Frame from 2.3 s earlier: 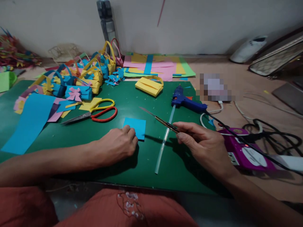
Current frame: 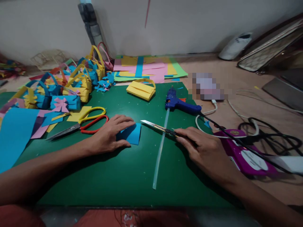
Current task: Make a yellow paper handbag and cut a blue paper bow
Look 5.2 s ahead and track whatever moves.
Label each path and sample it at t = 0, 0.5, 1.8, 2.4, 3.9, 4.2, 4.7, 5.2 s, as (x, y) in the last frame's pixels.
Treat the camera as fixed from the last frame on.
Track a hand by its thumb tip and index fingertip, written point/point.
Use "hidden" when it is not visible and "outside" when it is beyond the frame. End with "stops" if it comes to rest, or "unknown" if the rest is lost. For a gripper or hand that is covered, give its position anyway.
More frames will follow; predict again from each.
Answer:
yellow and black utility knife: (169, 132) (166, 136) (162, 139) (161, 137) (160, 138) (162, 140) (159, 141) (165, 142)
small folded blue paper: (130, 133) (130, 134) (132, 127) stops
left hand: (131, 142)/(137, 124) (131, 142)/(136, 124) (133, 128)/(136, 122) (133, 128)/(133, 125) (136, 127)/(135, 125) stops
right hand: (179, 135)/(171, 132) (176, 140)/(168, 138) (178, 140)/(166, 138) (177, 137)/(166, 137) (178, 138)/(162, 137) (180, 141)/(165, 141) (182, 145)/(163, 143) (182, 144)/(166, 143)

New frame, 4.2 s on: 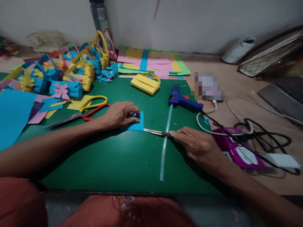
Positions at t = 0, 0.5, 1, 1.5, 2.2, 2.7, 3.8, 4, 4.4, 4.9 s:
yellow and black utility knife: (164, 134) (161, 135) (168, 136) (172, 133) (171, 122) hidden (173, 129) (174, 135) stops
left hand: (139, 120)/(138, 118) (139, 120)/(138, 117) (138, 119)/(138, 116) (136, 112)/(139, 111) (139, 119)/(139, 111) (139, 121)/(138, 113) (131, 115)/(132, 115) stops
right hand: (182, 136)/(167, 135) (184, 139)/(166, 136) (185, 138)/(169, 137) (185, 137)/(176, 135) (180, 126)/(173, 125) unknown

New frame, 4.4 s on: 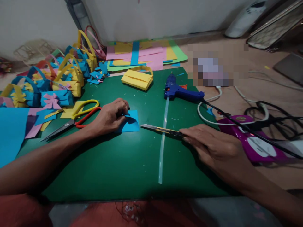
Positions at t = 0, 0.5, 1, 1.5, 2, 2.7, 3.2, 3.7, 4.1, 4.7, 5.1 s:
yellow and black utility knife: (172, 132) (171, 132) (171, 132) (170, 134) (162, 134) (158, 130) (158, 129) (157, 128) (165, 132) (170, 127) (171, 130)
left hand: (124, 116)/(125, 116) (124, 116)/(124, 116) (124, 116)/(125, 116) (126, 116)/(125, 116) (128, 115)/(127, 112) (128, 114)/(127, 117) (130, 129)/(126, 120) (125, 128)/(122, 123) (124, 124)/(120, 123) (125, 124)/(118, 124) (127, 131)/(122, 125)
right hand: (188, 137)/(178, 135) (185, 136)/(177, 133) (186, 136)/(178, 133) (183, 138)/(174, 135) (173, 137)/(167, 138) (169, 132)/(161, 132) (167, 131)/(160, 130) (168, 130)/(160, 129) (178, 134)/(169, 134) (182, 127)/(173, 128) (183, 129)/(174, 131)

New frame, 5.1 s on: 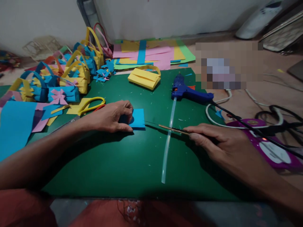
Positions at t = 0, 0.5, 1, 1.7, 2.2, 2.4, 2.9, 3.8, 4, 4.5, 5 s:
yellow and black utility knife: (178, 131) (179, 135) (181, 138) (179, 137) (177, 134) (177, 134) (181, 136) (180, 136) (176, 136) (166, 133) (158, 132)
left hand: (133, 130)/(128, 124) (137, 133)/(129, 123) (138, 133)/(130, 122) (138, 131)/(129, 122) (138, 128)/(131, 122) (139, 127)/(132, 122) (138, 128)/(130, 123) (138, 131)/(130, 123) (136, 120)/(131, 122) (129, 117)/(129, 120) (128, 117)/(130, 119)
right hand: (192, 131)/(182, 132) (197, 136)/(184, 138) (199, 143)/(186, 142) (194, 142)/(184, 140) (194, 139)/(182, 137) (194, 139)/(182, 138) (199, 140)/(188, 138) (194, 142)/(183, 140) (191, 140)/(181, 139) (174, 134)/(166, 133) (165, 133)/(158, 133)

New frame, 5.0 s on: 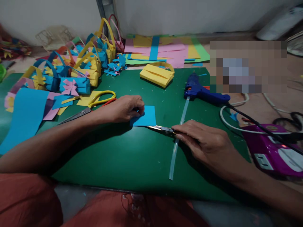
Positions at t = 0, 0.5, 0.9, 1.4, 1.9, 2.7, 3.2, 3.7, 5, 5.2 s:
yellow and black utility knife: (169, 131) (170, 133) (167, 132) (157, 131) (181, 121) (231, 124) (244, 131) stops
small folded blue paper: (144, 117) (145, 117) (145, 117) (145, 116) (147, 117) (147, 109) (155, 97) (155, 98) (169, 106) (170, 107)
left hand: (138, 113)/(141, 116) (139, 114)/(140, 116) (140, 113)/(141, 117) (140, 113)/(140, 117) (144, 122)/(141, 119) (142, 116)/(142, 119) (152, 106)/(153, 108) (153, 104)/(150, 109) (163, 111)/(166, 113) (166, 116)/(165, 117)
right hand: (179, 133)/(170, 132) (182, 134)/(172, 135) (177, 134)/(168, 134) (170, 134)/(163, 135) (196, 125)/(186, 119) (253, 144)/(237, 140) (190, 126)/(185, 126) (180, 125)/(176, 126) (170, 117)/(167, 117) (175, 118)/(170, 120)

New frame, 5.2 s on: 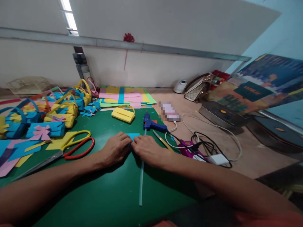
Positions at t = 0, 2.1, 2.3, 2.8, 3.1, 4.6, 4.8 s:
left hand: (130, 145)/(131, 146) (136, 146)/(136, 142) (136, 146)/(135, 142) (136, 145)/(135, 143) (136, 145)/(135, 142) (115, 134)/(120, 131) (114, 132)/(116, 124)
right hand: (137, 146)/(134, 147) (167, 108)/(167, 104) (171, 104)/(170, 99) unknown

